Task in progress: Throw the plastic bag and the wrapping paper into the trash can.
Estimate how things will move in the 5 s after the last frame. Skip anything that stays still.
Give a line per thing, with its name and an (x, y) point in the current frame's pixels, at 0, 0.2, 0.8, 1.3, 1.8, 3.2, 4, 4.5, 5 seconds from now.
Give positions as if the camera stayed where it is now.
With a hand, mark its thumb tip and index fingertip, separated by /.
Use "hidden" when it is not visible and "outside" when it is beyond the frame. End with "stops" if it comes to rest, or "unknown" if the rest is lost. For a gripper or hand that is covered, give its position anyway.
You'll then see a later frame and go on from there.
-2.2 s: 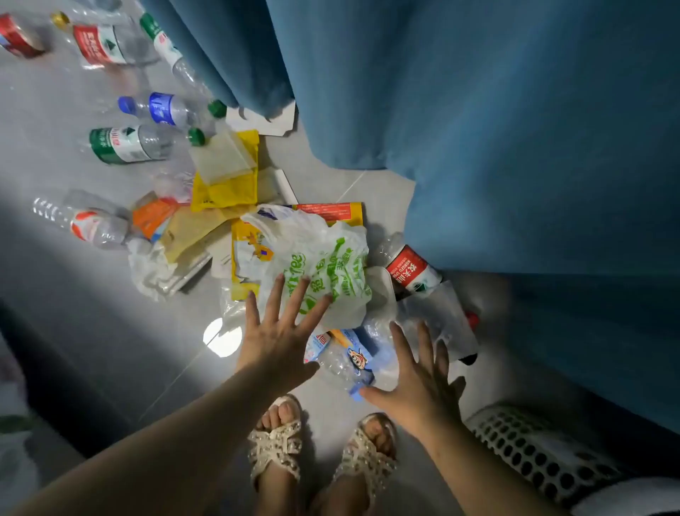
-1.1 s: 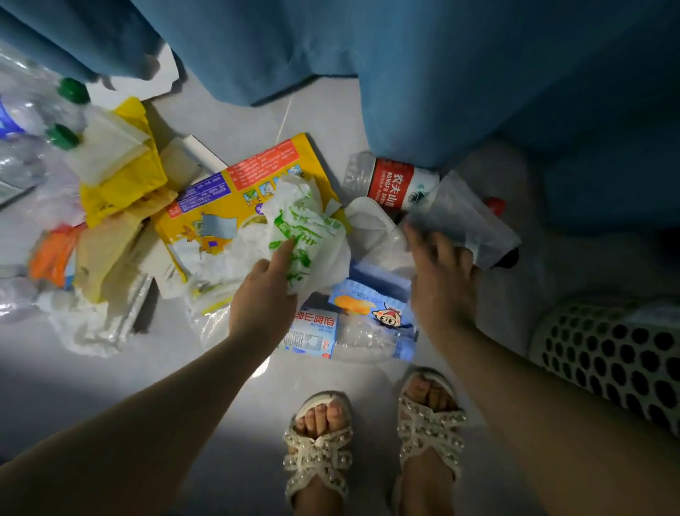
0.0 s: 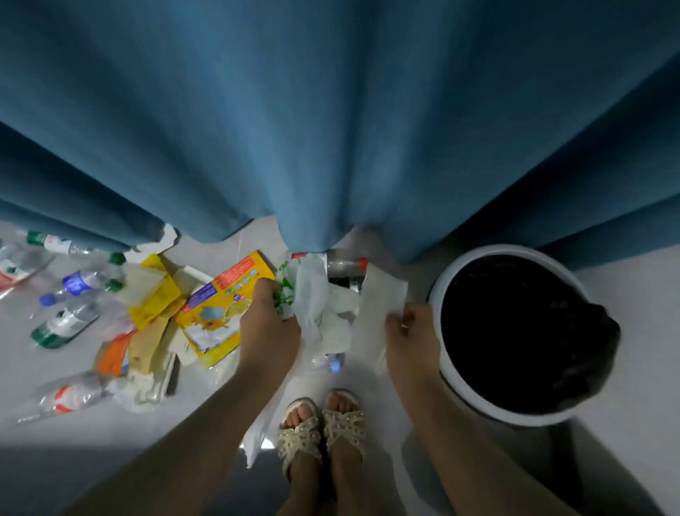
white plastic bag with green print: (303, 303) (375, 315) (554, 487) outside outside outside (529, 393) stops
translucent plastic wrapper: (377, 314) (461, 341) outside outside outside hidden hidden hidden hidden
dark trash can with black liner: hidden outside outside outside outside outside (502, 478) (487, 442) (492, 382)
white perforated trash can with black liner: (515, 335) (515, 335) (515, 335) (515, 335) (515, 335) (515, 335) (471, 301) (474, 286) (485, 243)
left hand: (290, 302)/(284, 293) (366, 301)/(357, 285) (566, 470)/(566, 464) outside outside (539, 487)/(533, 477) (510, 433)/(498, 428) (498, 392)/(495, 398) (501, 333)/(490, 334)
right hand: (394, 311)/(397, 317) (465, 338)/(469, 346) outside outside outside outside outside outside (547, 476)/(551, 476)

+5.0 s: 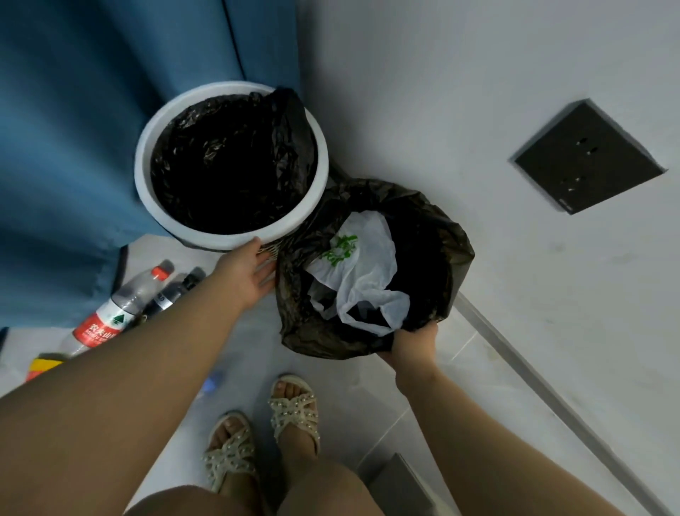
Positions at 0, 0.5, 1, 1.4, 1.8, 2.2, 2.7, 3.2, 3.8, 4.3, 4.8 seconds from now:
dark trash can with black liner: (372, 268) (366, 248) (398, 252) stops
blue snack packet with cartoon face: (157, 380) (157, 380) (157, 380) (157, 380) (157, 380) (167, 378) (163, 364) (191, 341) (176, 332) (145, 319) (296, 268)
white paper cup holder: (143, 355) (143, 355) (143, 355) (143, 355) (143, 355) (143, 355) (143, 355) (143, 355) (142, 343) (74, 338) (225, 313)
left hand: (263, 235)/(271, 243) (225, 255)/(231, 259) (142, 374)/(151, 364) (111, 407)/(106, 391) (153, 397)/(130, 373) (157, 391)/(140, 373) (136, 395)/(128, 377) (163, 396)/(148, 357) (124, 355)/(124, 360) (28, 353)/(39, 358) (194, 283)/(198, 293)
right hand: (395, 313)/(405, 308) (349, 317)/(359, 312) (216, 365)/(230, 345) (153, 381)/(150, 352) (162, 388)/(150, 359) (179, 375)/(165, 357) (177, 351)/(178, 350) (206, 330)/(206, 327) (193, 323)/(196, 324) (169, 320)/(168, 320) (329, 280)/(333, 276)

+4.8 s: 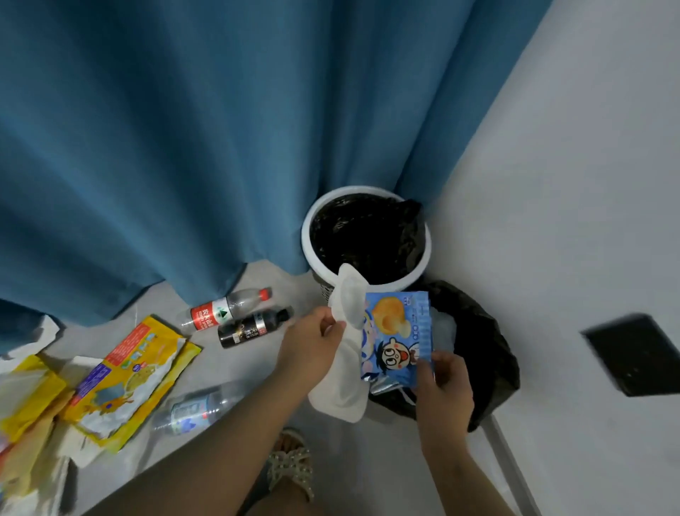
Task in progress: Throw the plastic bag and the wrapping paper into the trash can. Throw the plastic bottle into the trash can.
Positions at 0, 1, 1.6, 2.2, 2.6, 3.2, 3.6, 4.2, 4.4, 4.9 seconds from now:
blue snack packet with cartoon face: (396, 338) (439, 355) (428, 344) (419, 348) stops
white paper cup holder: (345, 346) (403, 346) (400, 359) stops
clear bottle with pale blue label and blue cap: (200, 411) (200, 411) (200, 411) (200, 411) (200, 411) (200, 411) (207, 409) (213, 374) (223, 353) (283, 319)
left hand: (340, 317)/(338, 324) (408, 351)/(401, 323) (368, 342)/(373, 326) (226, 366)/(232, 343) (187, 389)/(193, 368) (198, 443)/(198, 404) (201, 456)/(202, 412) (205, 402)/(199, 361) (195, 370)/(187, 337) (249, 347)/(252, 317)
right hand: (421, 356)/(426, 354) (443, 364)/(458, 348) (404, 362)/(419, 339) (273, 373)/(277, 339) (231, 375)/(234, 345) (228, 393)/(229, 367) (221, 419)/(218, 385) (232, 390)/(233, 354) (243, 380)/(250, 343) (282, 350)/(308, 329)

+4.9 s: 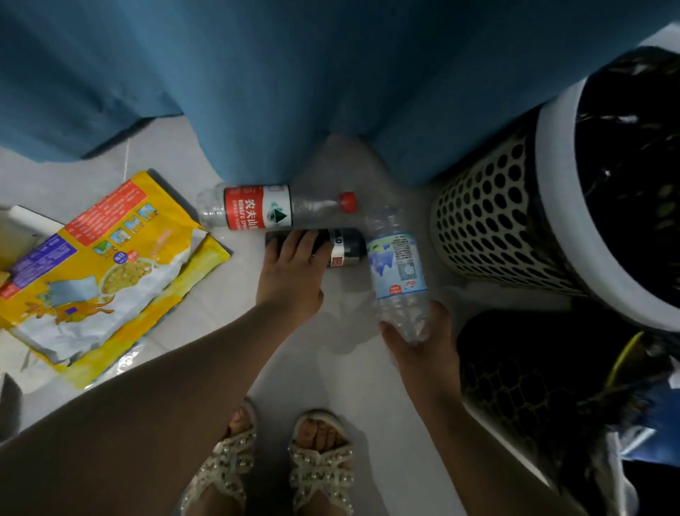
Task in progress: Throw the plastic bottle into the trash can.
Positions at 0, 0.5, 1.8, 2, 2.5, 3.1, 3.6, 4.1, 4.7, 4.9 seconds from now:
clear bottle with pale blue label and blue cap: (397, 275) (407, 283) hidden hidden outside outside (601, 259) (623, 237) stops
black plastic bottle: (324, 247) (332, 258) hidden hidden hidden outside outside outside hidden hidden
left hand: (310, 286)/(324, 238) (313, 301)/(308, 253) unknown
right hand: (377, 323)/(421, 296) (387, 319)/(423, 310) unknown

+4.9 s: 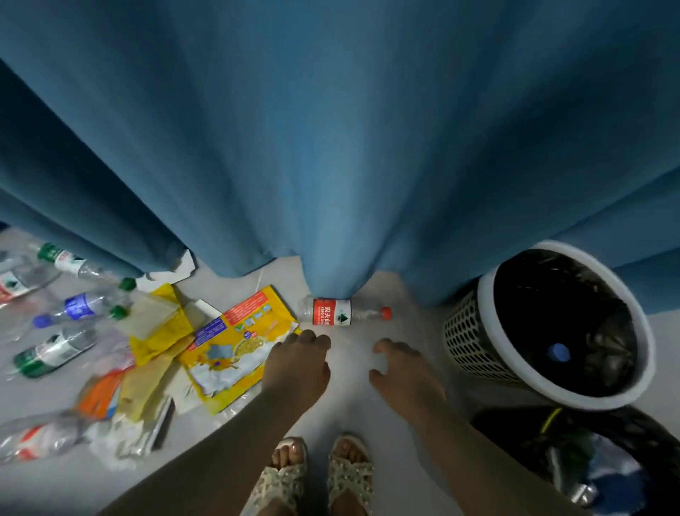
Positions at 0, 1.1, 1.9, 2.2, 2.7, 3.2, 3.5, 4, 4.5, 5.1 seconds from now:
clear bottle with red label and red cap: (342, 312) (326, 324) (223, 345) (142, 373) (80, 378) (126, 374) (121, 368) (23, 367) outside (331, 353)
clear bottle with orange-white label and white cap: (34, 439) (34, 439) (34, 439) (34, 439) (34, 439) (37, 440) (35, 440) outside outside (226, 258)
left hand: (328, 353)/(329, 333) (263, 369)/(262, 346) (124, 403)/(119, 373) (30, 438)/(31, 411) outside (63, 412)/(57, 455) (53, 417)/(43, 458) outside outside (240, 258)/(239, 290)
right hand: (370, 362)/(369, 341) (323, 344)/(332, 312) (183, 344)/(221, 326) (95, 374)/(148, 347) (41, 370)/(86, 361) (97, 379)/(130, 351) (91, 373)/(124, 345) outside/(28, 339) outside (309, 312)/(349, 341)

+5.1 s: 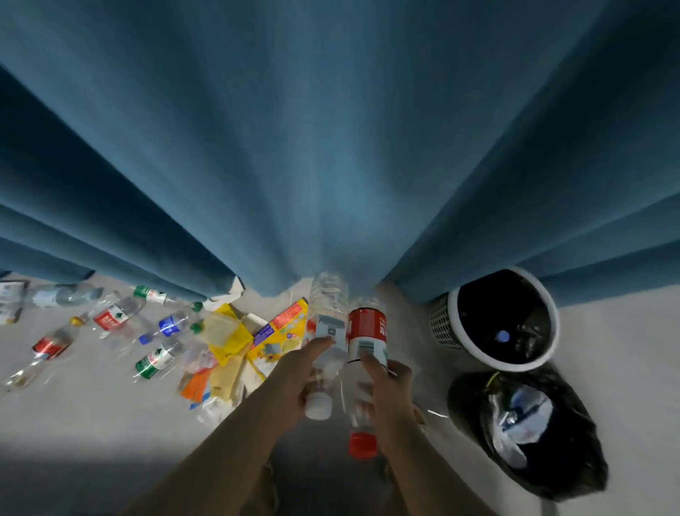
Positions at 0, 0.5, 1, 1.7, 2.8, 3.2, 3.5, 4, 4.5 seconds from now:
clear bottle with red label and red cap: (367, 364) (517, 359) (521, 332) (499, 339) (509, 352) (509, 352) (509, 352) (509, 352) hidden
clear bottle with orange-white label and white cap: (326, 335) (497, 329) (496, 319) (479, 326) (477, 328) (477, 328) (477, 328) (477, 328) hidden
left hand: (338, 342)/(340, 353) (523, 326)/(508, 342) (520, 315)/(500, 328) (498, 330)/(473, 323) (391, 348)/(391, 334) (293, 380)/(297, 363) (240, 384)/(248, 366) (140, 369)/(151, 356) (53, 351)/(72, 339)
right hand: (360, 353)/(374, 359) (534, 351)/(533, 354) (528, 339)/(536, 331) (519, 339)/(519, 331) (414, 354)/(426, 343) (307, 397)/(327, 380) (266, 397)/(287, 379) (166, 382)/(195, 365) (73, 365)/(110, 353)

